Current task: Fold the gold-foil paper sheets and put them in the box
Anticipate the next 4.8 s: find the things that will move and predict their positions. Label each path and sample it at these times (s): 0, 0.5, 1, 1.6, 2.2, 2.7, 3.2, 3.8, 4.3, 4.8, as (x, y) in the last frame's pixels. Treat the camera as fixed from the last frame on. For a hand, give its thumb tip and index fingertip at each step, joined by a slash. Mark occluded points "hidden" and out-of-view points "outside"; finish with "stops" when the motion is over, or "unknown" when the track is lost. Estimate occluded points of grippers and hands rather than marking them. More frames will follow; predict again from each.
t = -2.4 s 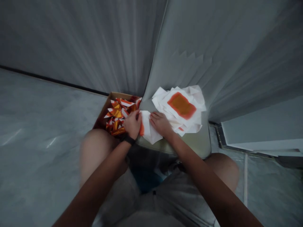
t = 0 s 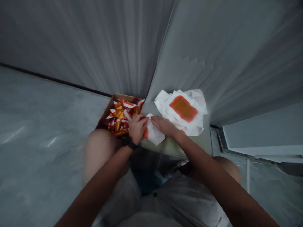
partly folded gold-foil paper sheet: (153, 131) (155, 130) (152, 131) (150, 134) (148, 133) (146, 134) (147, 134) (149, 136) (149, 138) (155, 137)
left hand: (146, 120)/(149, 118) (149, 121)/(151, 120) (148, 117)/(147, 111) (150, 118)/(151, 119) (146, 116)/(146, 119) (150, 119)/(148, 119) (148, 117)/(148, 120) (151, 120)/(149, 124) (150, 123)/(150, 124) (154, 124)/(153, 123)
right hand: (152, 121)/(148, 120) (154, 114)/(151, 112) (153, 118)/(153, 116) (151, 119)/(151, 118) (152, 120)/(152, 121) (150, 122)/(151, 122) (150, 123)/(152, 123) (152, 115)/(152, 119) (152, 117)/(153, 119) (157, 121)/(157, 124)

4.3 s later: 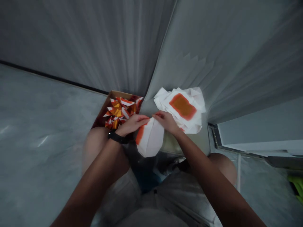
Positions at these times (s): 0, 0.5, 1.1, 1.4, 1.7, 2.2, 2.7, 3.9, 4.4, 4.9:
partly folded gold-foil paper sheet: (150, 137) (156, 136) (158, 135) (157, 135) (158, 135) (160, 135) (160, 135) (156, 134) stops
left hand: (151, 121)/(151, 123) (156, 122)/(154, 121) (148, 129)/(143, 124) (146, 128)/(143, 122) (151, 133)/(155, 126) (152, 136)/(155, 125) (153, 136)/(155, 125) (150, 133)/(147, 126) (148, 132)/(147, 127) (145, 141)/(149, 132)
right hand: (153, 115)/(154, 118) (158, 119)/(158, 123) (174, 139)/(171, 133) (169, 138)/(167, 136) (170, 138)/(168, 135) (120, 153)/(127, 142) (123, 151)/(128, 143) (168, 136)/(167, 132) (167, 137)/(165, 134) (161, 146)/(165, 135)

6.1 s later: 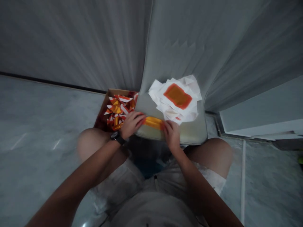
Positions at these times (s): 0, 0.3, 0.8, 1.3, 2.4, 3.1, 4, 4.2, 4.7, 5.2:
partly folded gold-foil paper sheet: (153, 122) (153, 122) (154, 121) (165, 133) (162, 131) (167, 110) (171, 108) (170, 113) (171, 115) (173, 117)
left hand: (143, 121)/(146, 116) (148, 130)/(152, 119) (149, 126)/(149, 118) (165, 137)/(162, 139) (170, 137)/(161, 144) (170, 106)/(165, 113) (169, 108)/(164, 114) (169, 113)/(163, 118) (168, 107)/(163, 114) (170, 108)/(164, 115)
right hand: (164, 125)/(163, 120) (156, 131)/(157, 120) (160, 127)/(157, 121) (162, 148)/(157, 138) (168, 143)/(163, 136) (169, 108)/(166, 105) (178, 107)/(173, 110) (174, 109)/(171, 109) (176, 107)/(173, 115) (179, 107)/(177, 116)

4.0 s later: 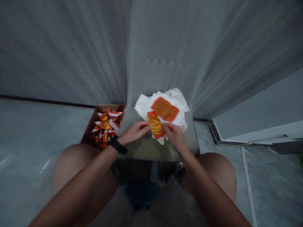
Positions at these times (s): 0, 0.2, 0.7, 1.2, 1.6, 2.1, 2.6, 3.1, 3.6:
partly folded gold-foil paper sheet: (156, 125) (155, 131) (156, 134) (157, 135) (153, 140) (151, 137) (153, 125) (153, 124) (105, 116)
left hand: (153, 126)/(150, 132) (153, 132)/(149, 137) (152, 125)/(148, 132) (153, 127)/(148, 134) (150, 127)/(145, 135) (147, 123)/(142, 131) (148, 127)/(144, 135) (149, 129)/(147, 136) (102, 124)/(104, 128)
right hand: (162, 124)/(159, 127) (159, 126)/(157, 126) (160, 125)/(159, 133) (162, 125)/(162, 134) (158, 128)/(157, 134) (157, 126)/(158, 136) (159, 129)/(159, 137) (158, 127)/(158, 137) (147, 137)/(148, 146)

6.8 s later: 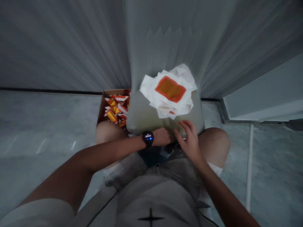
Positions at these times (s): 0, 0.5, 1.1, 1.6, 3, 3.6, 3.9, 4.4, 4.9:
white paper sheet with gold-foil center: (170, 89) (170, 89) (169, 87) (170, 88) (164, 137) (164, 129) (160, 112) (179, 82) (177, 87)
white paper sheet with gold-foil center: hidden hidden hidden hidden hidden hidden hidden (153, 116) (154, 125)
right hand: (177, 130)/(178, 120) (175, 105)/(175, 99) (169, 100)/(168, 98) (188, 97)/(186, 91) (174, 140)/(174, 140) (179, 130)/(177, 133) (176, 103)/(180, 110) (196, 79)/(202, 74) (169, 120)/(174, 113)

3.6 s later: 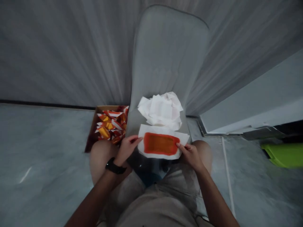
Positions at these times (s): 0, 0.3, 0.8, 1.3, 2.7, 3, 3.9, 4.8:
white paper sheet with gold-foil center: (162, 144) (158, 129) (171, 104) (169, 108) stops
white paper sheet with gold-foil center: hidden hidden (152, 132) (153, 141) (148, 141) (147, 139) (147, 146) (149, 141)
left hand: (142, 138)/(140, 142) (140, 127)/(132, 134) (138, 129)/(136, 133) (139, 138)/(140, 138) (138, 144)/(137, 137) (141, 150)/(143, 143) (139, 155)/(142, 154) (143, 151)/(146, 142)
right hand: (176, 144)/(174, 147) (173, 122)/(174, 128) (183, 104)/(186, 100) (166, 135)/(168, 130) (158, 136)/(159, 137) (153, 147)/(152, 139) (158, 154)/(156, 152) (152, 148)/(152, 140)

